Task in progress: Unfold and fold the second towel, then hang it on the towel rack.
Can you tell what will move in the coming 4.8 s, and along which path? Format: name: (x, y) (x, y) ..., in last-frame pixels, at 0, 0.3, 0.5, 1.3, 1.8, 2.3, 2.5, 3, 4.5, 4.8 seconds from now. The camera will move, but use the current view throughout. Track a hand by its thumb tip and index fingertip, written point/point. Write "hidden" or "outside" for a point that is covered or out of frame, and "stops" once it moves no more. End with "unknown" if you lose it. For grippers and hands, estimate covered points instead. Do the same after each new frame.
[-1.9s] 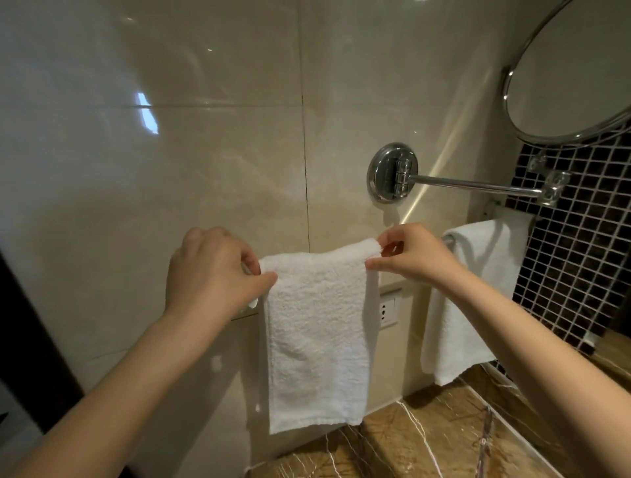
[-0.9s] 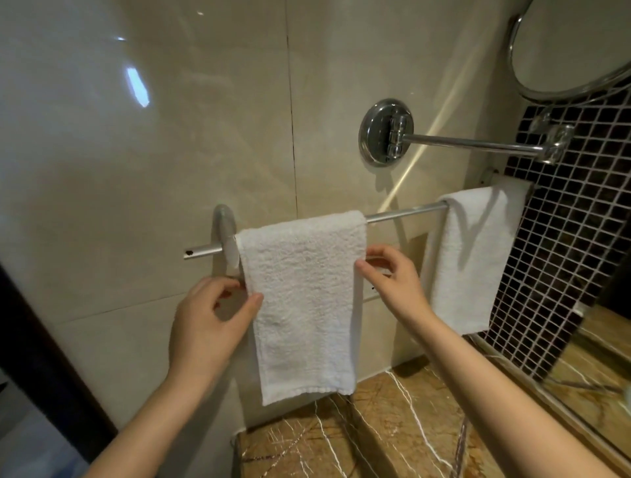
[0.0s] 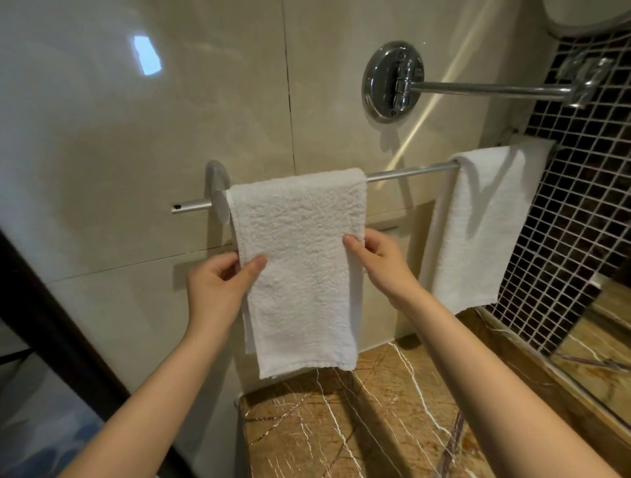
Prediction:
left hand: (263, 258)/(261, 250) (267, 283)/(268, 274) (264, 289)/(266, 293) (264, 310)/(265, 310) (278, 328)/(277, 321) (280, 349)/(277, 346) (281, 348)/(279, 347) (284, 356)/(275, 341) (269, 337)/(273, 325) (269, 344)/(277, 331)
right hand: (348, 235)/(340, 245) (348, 252)/(339, 263) (344, 262)/(340, 276) (335, 300)/(327, 290) (326, 321)/(320, 301) (331, 340)/(327, 326) (333, 341)/(328, 325) (332, 352)/(333, 338) (328, 334)/(332, 316) (326, 333)/(328, 313)

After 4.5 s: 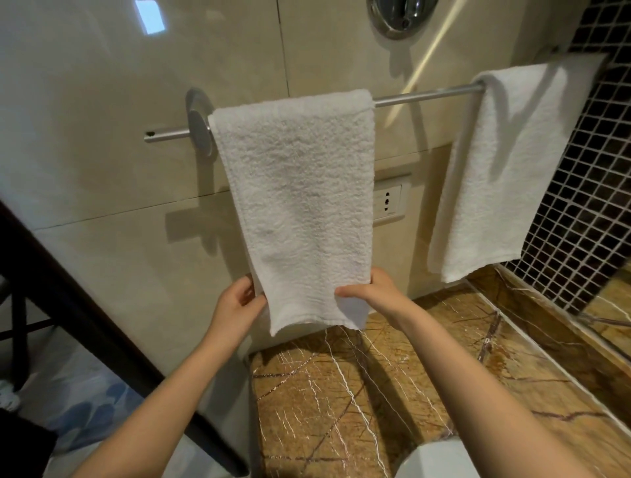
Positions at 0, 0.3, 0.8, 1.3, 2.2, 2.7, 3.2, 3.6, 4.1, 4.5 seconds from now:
left hand: (270, 291)/(274, 278) (272, 299)/(279, 285) (268, 312)/(276, 301) (273, 310)/(263, 320) (261, 261)/(261, 246) (265, 274)/(272, 262) (194, 213)/(201, 191) (251, 147)/(263, 120) (253, 135)/(261, 102) (237, 133)/(237, 113)
right hand: (333, 288)/(336, 269) (331, 287)/(332, 267) (330, 289)/(329, 273) (336, 302)/(337, 297) (342, 252)/(338, 243) (341, 249)/(338, 251) (319, 327)/(331, 326) (269, 312)/(273, 313) (300, 308)/(296, 309) (271, 337)/(281, 324)

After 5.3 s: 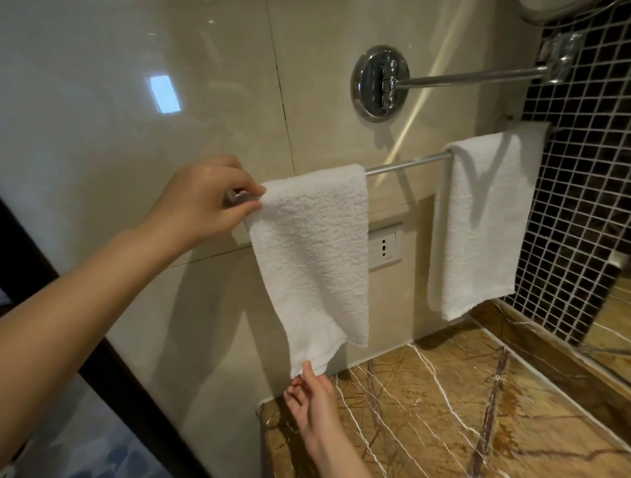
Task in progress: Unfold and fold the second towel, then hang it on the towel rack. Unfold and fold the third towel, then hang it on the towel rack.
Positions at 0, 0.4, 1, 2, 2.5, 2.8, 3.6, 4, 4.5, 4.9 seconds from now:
white terry hand towel: (314, 264) (335, 257) (370, 247) (410, 235) (411, 236) (412, 237) (387, 243) (387, 243) (387, 243) hidden
left hand: (256, 205)/(258, 195) (283, 196)/(284, 186) (328, 185)/(329, 176) (372, 175)/(375, 165) (366, 173)/(371, 161) (368, 173)/(370, 162) (458, 225)/(459, 187) (596, 246)/(600, 193) unknown
right hand: (301, 365)/(298, 374) (314, 356)/(310, 363) (342, 344)/(341, 353) (372, 329)/(372, 339) (373, 331)/(372, 341) (380, 336)/(378, 347) (521, 255)/(566, 214) outside unknown

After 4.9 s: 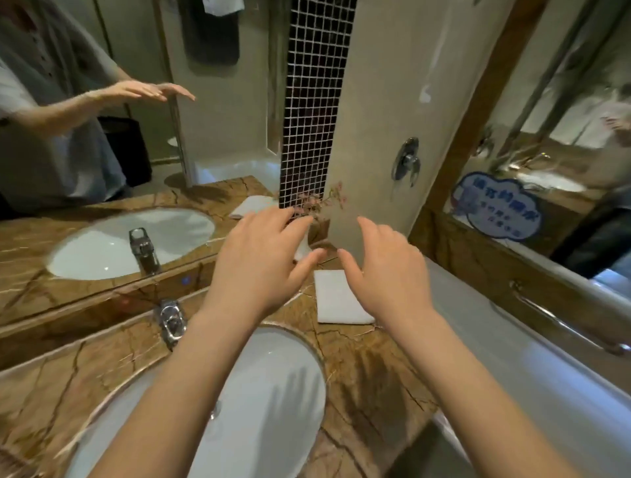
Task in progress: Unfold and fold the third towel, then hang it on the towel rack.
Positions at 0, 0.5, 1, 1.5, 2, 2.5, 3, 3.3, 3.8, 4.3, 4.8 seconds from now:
white hand towel with label: (344, 296) (344, 296) (344, 296) (345, 291) (344, 284) (340, 291) (337, 295) (332, 318) (327, 417) (317, 469) (315, 469)
left hand: (320, 248)/(305, 220) (359, 256)/(348, 239) (347, 287)/(340, 277) (332, 321)/(333, 306) (346, 281)/(342, 271) (333, 282)/(330, 278) (327, 286)/(320, 284) (306, 316)/(295, 319) (281, 423)/(273, 425) (261, 469)/(247, 463) outside/(314, 449)
right hand: (341, 246)/(359, 218) (374, 259)/(384, 239) (357, 285)/(362, 271) (343, 312)/(352, 295) (355, 281)/(349, 273) (343, 281)/(351, 265) (348, 293)/(345, 279) (355, 306)/(348, 293) (350, 372)/(342, 363) (338, 407)/(341, 382) (338, 425)/(334, 389)

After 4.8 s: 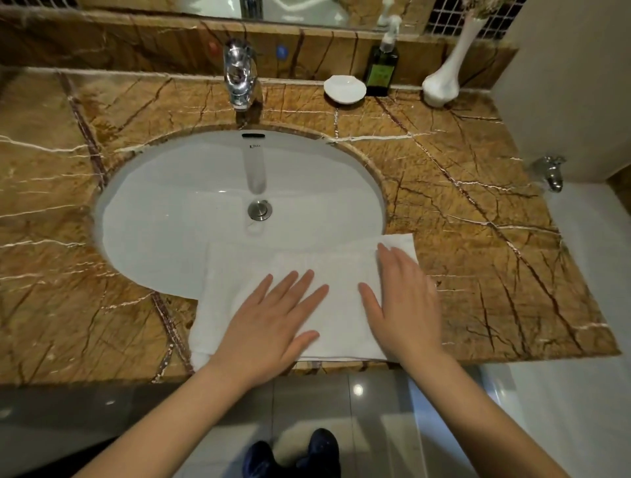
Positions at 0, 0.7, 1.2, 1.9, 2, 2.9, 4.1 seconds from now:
white hand towel with label: (311, 301) (298, 307) (222, 307) (189, 306) (186, 309) (188, 319) (238, 308)
left hand: (316, 326)/(323, 285) (278, 303)/(266, 256) (79, 301)/(66, 261) outside outside (109, 319)/(117, 279) (399, 335)/(391, 320)
right hand: (364, 281)/(384, 245) (306, 239)/(287, 242) (137, 332)/(148, 270) (56, 336)/(35, 296) (75, 312)/(73, 275) (242, 316)/(262, 289) (409, 328)/(404, 293)

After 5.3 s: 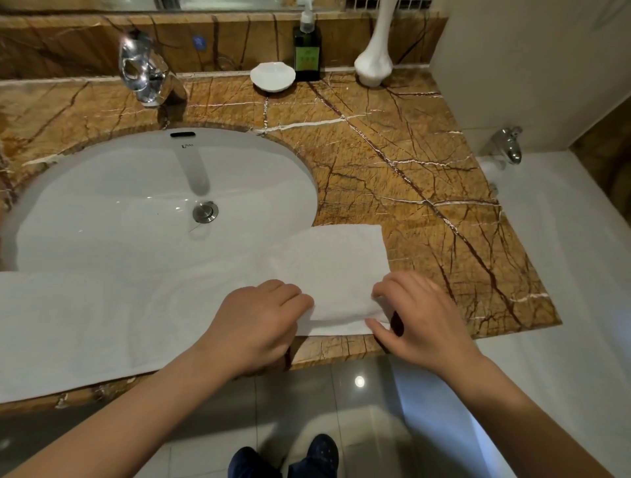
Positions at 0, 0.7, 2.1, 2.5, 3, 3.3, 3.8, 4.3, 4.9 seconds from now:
white hand towel with label: (148, 320) (154, 313) (141, 304) (149, 312) (184, 308) (173, 314) (158, 331) (145, 336) (158, 332)
left hand: (286, 320)/(300, 310) (300, 321)/(322, 289) (245, 275)/(255, 242) (215, 299)/(220, 265) (128, 303)/(134, 275) (77, 306)/(97, 278) outside (0, 329)/(13, 285) (94, 323)/(109, 283)
right hand: (375, 321)/(378, 297) (378, 294)/(373, 291) (296, 270)/(296, 235) (310, 295)/(313, 256) (289, 295)/(296, 254) (260, 298)/(274, 257) (68, 356)/(73, 307) (154, 310)/(181, 274) (270, 293)/(288, 256)

